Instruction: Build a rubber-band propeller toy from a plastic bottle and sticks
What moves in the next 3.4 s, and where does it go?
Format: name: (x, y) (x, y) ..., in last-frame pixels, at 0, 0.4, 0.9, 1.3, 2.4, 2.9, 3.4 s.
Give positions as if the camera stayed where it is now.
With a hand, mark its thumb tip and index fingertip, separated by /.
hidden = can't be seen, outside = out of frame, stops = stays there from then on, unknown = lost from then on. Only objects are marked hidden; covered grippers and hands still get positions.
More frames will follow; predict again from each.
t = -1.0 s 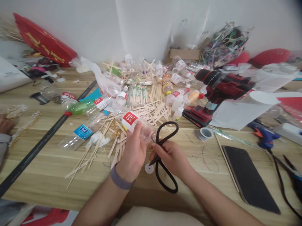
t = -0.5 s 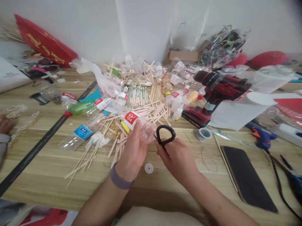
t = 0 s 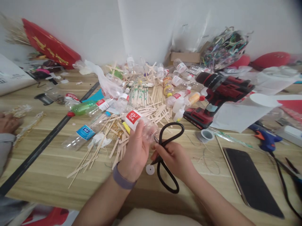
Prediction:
black-handled scissors: (160, 156) (166, 159) (167, 148) (165, 157) (165, 155) (162, 145) (162, 158)
right hand: (154, 144)/(152, 159) (157, 145)/(155, 158) (162, 145)/(159, 150) (157, 142)/(153, 154) (157, 141)/(155, 160) (160, 147)/(158, 153) (158, 146)/(153, 163)

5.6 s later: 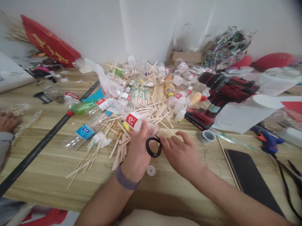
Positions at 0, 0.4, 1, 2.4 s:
clear plastic bottle with red and white label: hidden (133, 116) hidden (129, 123)
black-handled scissors: (157, 146) (165, 153) (164, 145) (173, 147)
right hand: (166, 142)/(158, 141) (158, 140)/(157, 158) (168, 137)/(161, 135) (176, 144)/(169, 140)

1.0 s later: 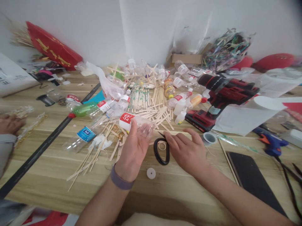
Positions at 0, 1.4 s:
black-handled scissors: (164, 147) (173, 148)
right hand: (168, 139)/(161, 136) (176, 146)/(170, 142)

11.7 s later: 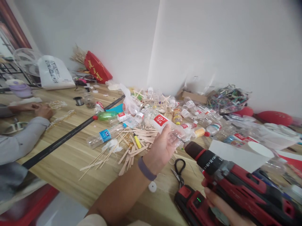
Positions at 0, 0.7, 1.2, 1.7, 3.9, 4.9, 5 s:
clear plastic bottle with red and white label: (162, 123) (140, 119) (146, 126) (148, 131) (146, 161) (148, 165) (149, 165)
red and black cordless drill: hidden hidden (276, 141) (230, 136) (218, 134) stops
white bottle cap with hole: (152, 186) (152, 186) (152, 186) (152, 186) (152, 186) (162, 163) (162, 162)
left hand: (168, 125)/(172, 126) (143, 119)/(149, 117) (147, 130)/(154, 128) (148, 136)/(154, 133) (150, 175)/(148, 162) (149, 177)/(147, 170) (150, 176)/(148, 165)

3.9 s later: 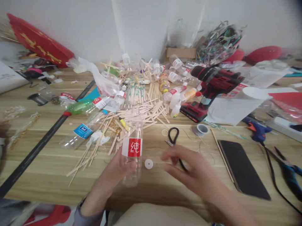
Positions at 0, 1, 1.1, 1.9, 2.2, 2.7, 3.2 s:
clear plastic bottle with red and white label: (133, 148) (138, 148) (140, 147) (141, 133) (140, 119) (134, 123) (134, 123)
white bottle cap with hole: (149, 164) (155, 139) stops
thin wooden skewer: hidden hidden hidden hidden hidden (104, 131) (95, 153)
left hand: (139, 162)/(136, 147) (141, 161)/(140, 152) (142, 159)/(140, 147) (144, 145)/(133, 129) (135, 128)/(127, 119) (96, 142)/(99, 148) (85, 147)/(86, 151)

